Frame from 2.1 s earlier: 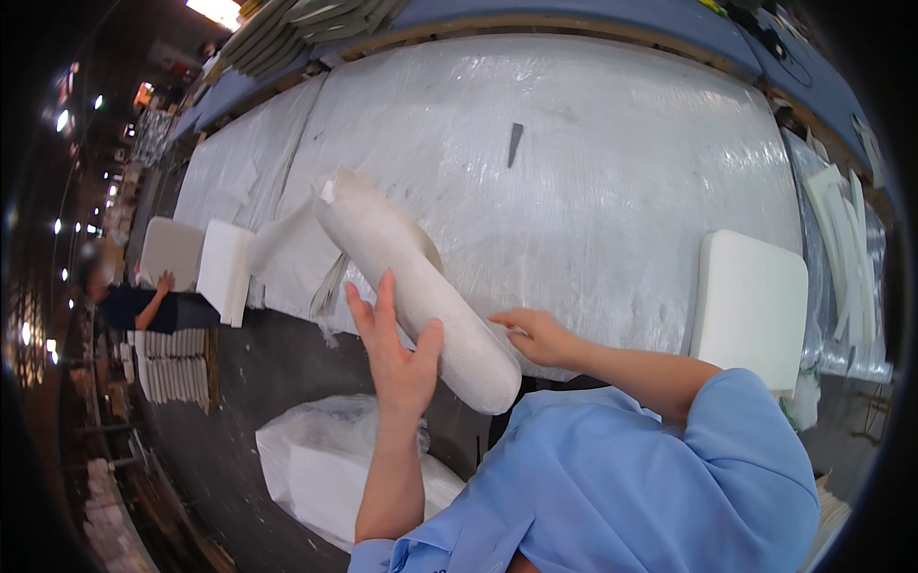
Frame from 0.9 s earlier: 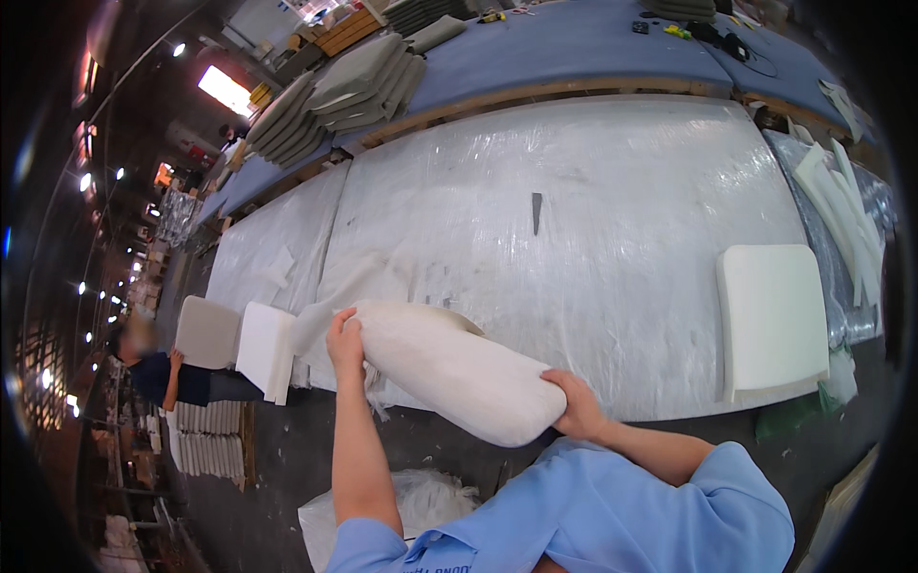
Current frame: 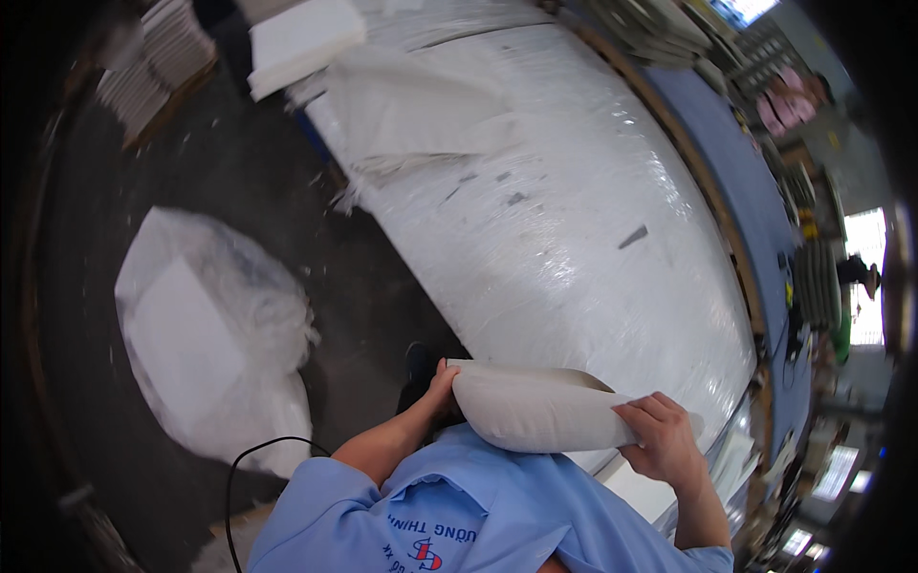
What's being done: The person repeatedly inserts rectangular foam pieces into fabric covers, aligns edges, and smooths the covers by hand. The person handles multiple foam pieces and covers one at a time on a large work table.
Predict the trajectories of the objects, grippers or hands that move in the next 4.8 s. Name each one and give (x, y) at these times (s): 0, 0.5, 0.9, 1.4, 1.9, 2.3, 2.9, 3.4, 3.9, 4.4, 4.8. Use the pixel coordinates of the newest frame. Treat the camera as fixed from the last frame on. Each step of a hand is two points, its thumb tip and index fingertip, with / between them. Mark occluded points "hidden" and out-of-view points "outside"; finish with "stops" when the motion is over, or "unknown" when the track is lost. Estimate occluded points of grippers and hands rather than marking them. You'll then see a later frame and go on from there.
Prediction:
foam cushion in beige fabric cover: (545, 411) (563, 401) (572, 399) (572, 409) (561, 411) (567, 403) (571, 414) (573, 428) (572, 437) (558, 433) (561, 432)
left hand: (460, 361)/(447, 352) (491, 399)/(482, 380) (503, 399)/(496, 373) (508, 403)/(508, 391) (482, 411)/(484, 399) (486, 396)/(493, 393) (469, 396)/(484, 393) (475, 392)/(494, 393) (468, 386)/(485, 377) (501, 429)/(500, 419) (502, 424)/(505, 411)
right hand: (631, 444)/(621, 411) (648, 430)/(638, 403) (497, 359)/(478, 351) (475, 380)/(476, 376) (466, 388)/(486, 381) (468, 383)/(492, 375) (462, 386)/(472, 382) (468, 389)/(475, 387) (461, 391)/(467, 388) (449, 385)/(467, 379) (481, 385)/(482, 370)

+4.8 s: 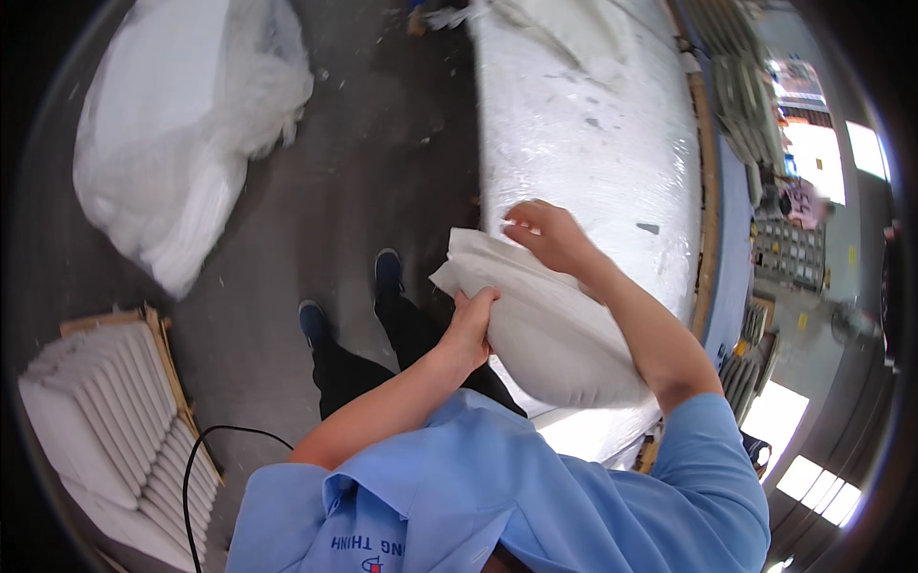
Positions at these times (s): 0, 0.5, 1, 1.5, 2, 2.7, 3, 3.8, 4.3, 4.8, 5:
foam cushion in beige fabric cover: (552, 329) (558, 329) (590, 361) (584, 363) (699, 325) (657, 273) (634, 275) (574, 321) (612, 302) (597, 296) (590, 291)
left hand: (497, 286)/(489, 282) (495, 275)/(497, 267) (524, 419)/(560, 373) (494, 433)/(547, 391) (716, 255)/(723, 222) (649, 134)/(652, 142) (605, 109)/(603, 108) (475, 250)/(467, 263) (579, 305)/(579, 251) (583, 268)/(581, 269) (572, 248)/(568, 270)
right hand: (504, 226)/(506, 213) (646, 342)/(642, 337) (646, 367)/(675, 392) (630, 389)/(633, 384) (679, 374)/(724, 349) (611, 386)/(698, 368) (596, 400)/(681, 391) (627, 380)/(647, 338) (615, 348)/(645, 285) (589, 309)/(604, 270) (586, 301)/(598, 280)

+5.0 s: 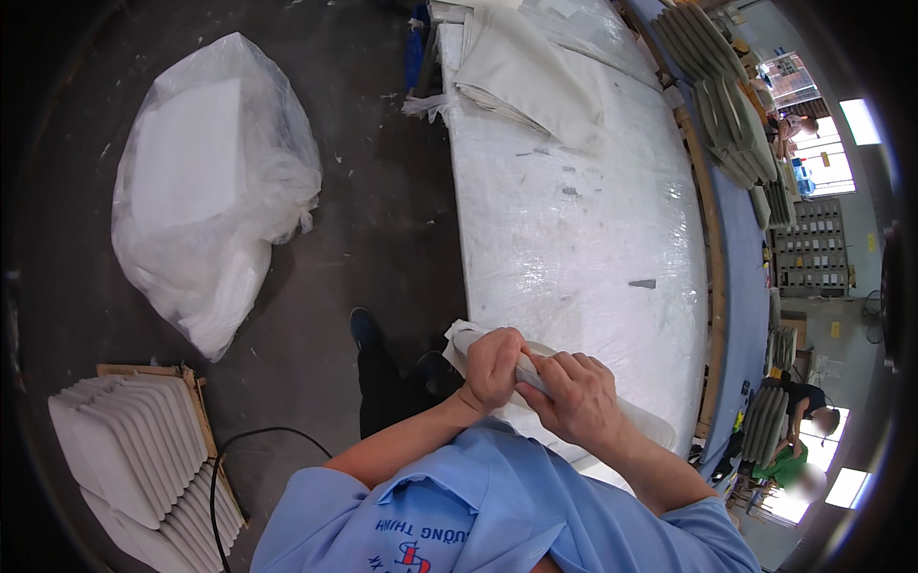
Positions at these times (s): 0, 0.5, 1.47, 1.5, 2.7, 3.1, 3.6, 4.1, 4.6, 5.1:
foam cushion in beige fabric cover: (534, 375) (539, 377) (521, 379) (520, 377) (516, 362) (543, 396) (537, 393) (538, 405) (538, 412) (535, 426)
left hand: (516, 339)/(521, 357) (514, 366)/(525, 335) (497, 355)/(510, 359) (497, 349)/(510, 356) (500, 370)/(495, 334) (477, 366)/(460, 343) (466, 358)/(467, 352) (453, 379)/(451, 374) (445, 371)/(458, 368) (451, 359)/(467, 363)
right hand: (524, 385)/(538, 367) (547, 362)/(552, 353) (536, 397)/(536, 386) (537, 393)/(537, 381) (530, 376)/(537, 361) (506, 346)/(488, 334) (473, 325)/(481, 331) (449, 347)/(461, 350) (446, 362)/(458, 359) (447, 363)/(453, 359)

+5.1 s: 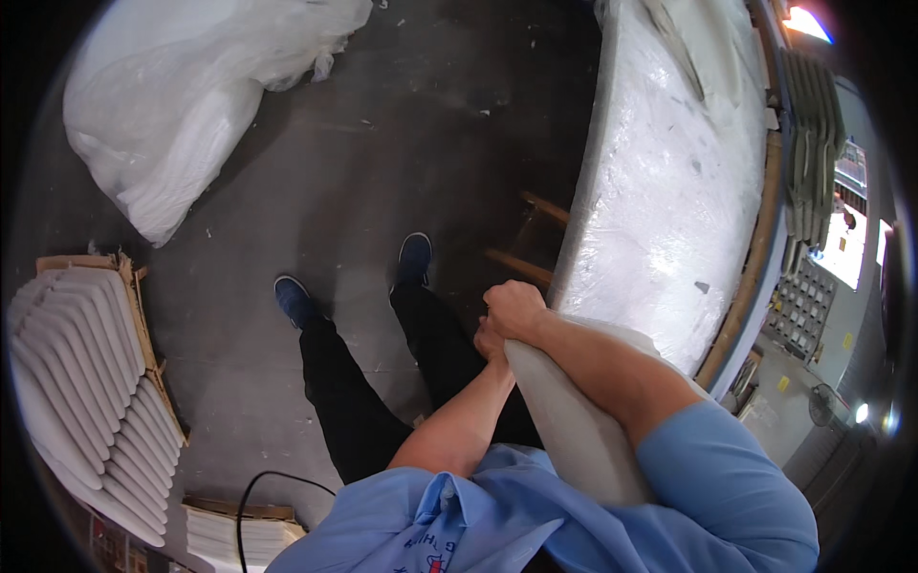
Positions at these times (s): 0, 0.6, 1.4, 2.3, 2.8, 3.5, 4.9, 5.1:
foam cushion in beige fabric cover: (577, 423) (561, 434) (557, 439) (528, 441) (537, 428) (551, 431) (653, 432) (652, 427)
left hand: (488, 304)/(504, 313) (479, 304)/(494, 320) (544, 326)/(537, 302) (563, 290)/(550, 287) (568, 301)/(551, 293) (586, 299)/(571, 293) (598, 411)/(627, 364) (499, 388)/(500, 352)
right hand: (494, 316)/(500, 311) (493, 304)/(496, 303) (572, 331)/(573, 319) (585, 305)/(582, 305) (612, 343)/(608, 343) (630, 341)/(630, 337) (659, 469)/(715, 432) (668, 470)/(716, 437)

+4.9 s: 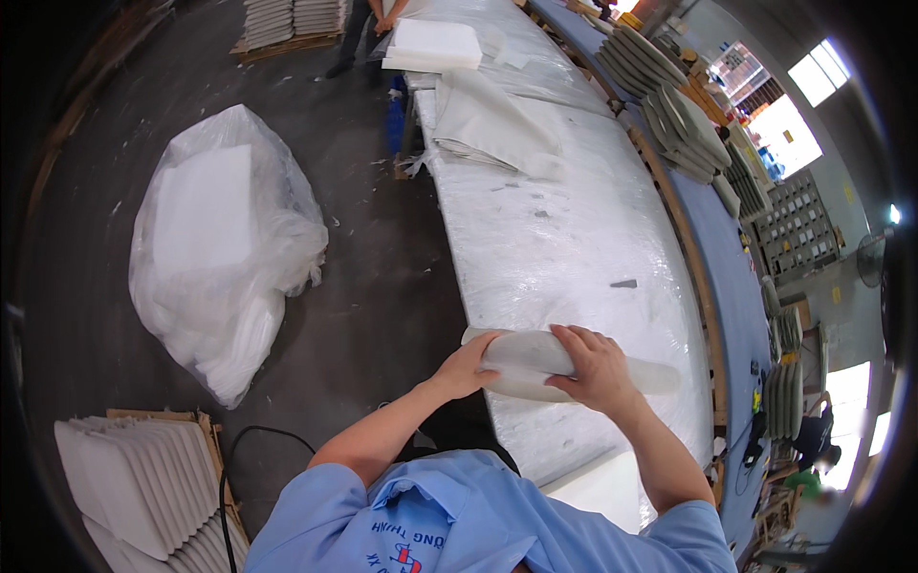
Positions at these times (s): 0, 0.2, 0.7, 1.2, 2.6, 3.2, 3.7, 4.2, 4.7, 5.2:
foam cushion in beige fabric cover: (538, 364) (541, 364) (563, 364) (603, 368) (566, 363) (544, 411) (548, 406) (642, 347) (613, 315) (647, 339)
left hand: (501, 376)/(501, 340) (454, 403)/(450, 386) (530, 357)/(539, 335) (570, 264)/(584, 306) (545, 323)/(551, 345) (528, 328)/(527, 341) (543, 316)/(557, 335) (677, 296)/(674, 265) (658, 259)/(658, 243) (683, 309)/(691, 293)
right hand: (553, 380)/(561, 328) (598, 391)/(609, 341) (621, 404)/(634, 361) (630, 438)/(654, 416) (560, 318)/(546, 325) (531, 326)/(522, 334) (556, 333)/(548, 338) (677, 317)/(671, 308) (648, 294)/(658, 291) (712, 304)/(701, 303)

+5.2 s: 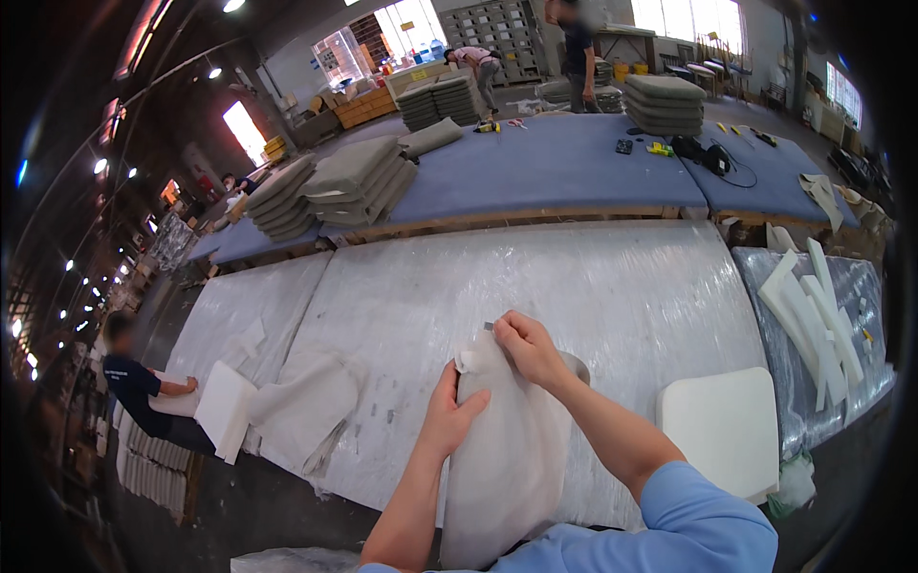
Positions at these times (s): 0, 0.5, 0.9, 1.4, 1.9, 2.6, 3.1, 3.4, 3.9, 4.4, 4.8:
foam cushion in beige fabric cover: (505, 451) (519, 492) (555, 505) (563, 497) (566, 510) (570, 501) (548, 463) (492, 496) (486, 498) (429, 482) (448, 483)
left hand: (488, 391)/(478, 356) (505, 485)/(498, 438) (550, 485)/(536, 462) (545, 494)/(533, 488) (540, 509)/(510, 486) (478, 456)/(468, 451) (484, 389)/(487, 384) (433, 467)/(451, 462) (394, 489)/(411, 484) (351, 495)/(367, 482) (362, 501)/(378, 494)
right hand: (503, 321)/(500, 331) (520, 473)/(540, 449) (519, 453)/(538, 449) (508, 447)/(509, 436) (510, 479)/(510, 477) (533, 440)/(534, 431) (525, 535)/(534, 500) (534, 549)/(552, 512) (517, 521)/(560, 493) (416, 501)/(425, 463) (528, 400)/(517, 411)

